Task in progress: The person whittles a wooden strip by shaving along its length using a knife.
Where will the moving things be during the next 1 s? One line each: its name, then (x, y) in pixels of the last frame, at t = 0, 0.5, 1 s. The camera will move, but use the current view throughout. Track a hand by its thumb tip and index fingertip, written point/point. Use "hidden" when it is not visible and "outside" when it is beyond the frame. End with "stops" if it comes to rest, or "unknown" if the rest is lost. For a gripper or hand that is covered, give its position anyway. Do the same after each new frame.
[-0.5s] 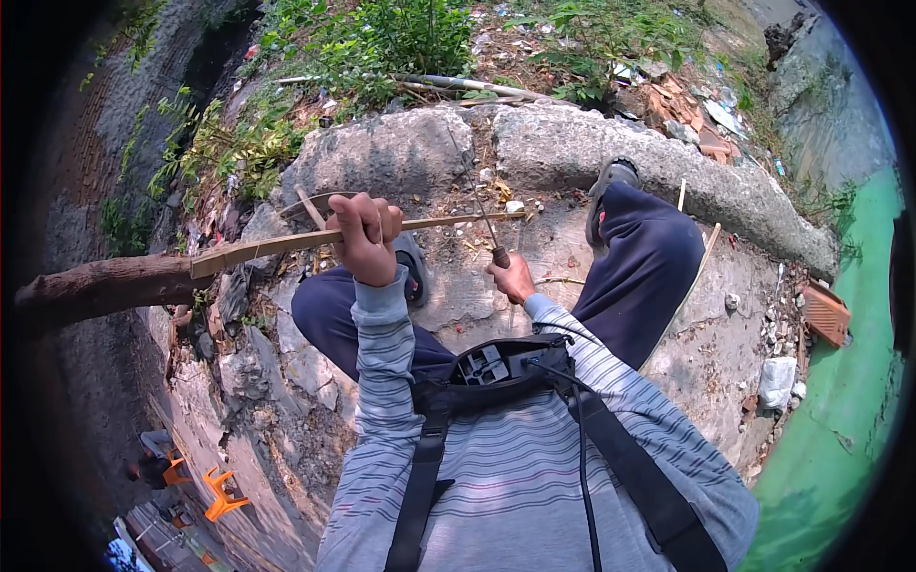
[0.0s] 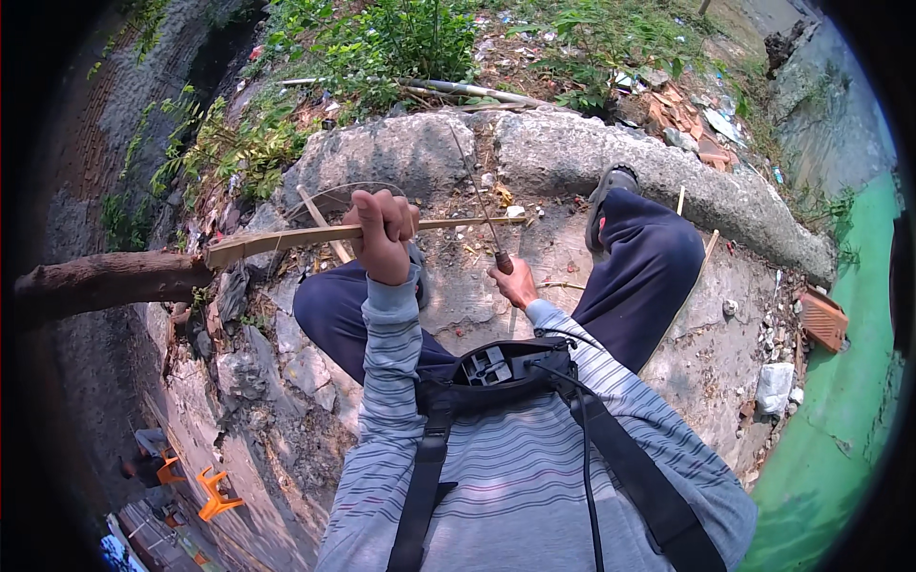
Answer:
long wooden strip: (424, 225) (408, 221) (401, 206)
knife with dark handle: (498, 246) (508, 253) (516, 256)
left hand: (350, 197)/(386, 234) (333, 192)/(371, 228) (325, 167)/(361, 205)

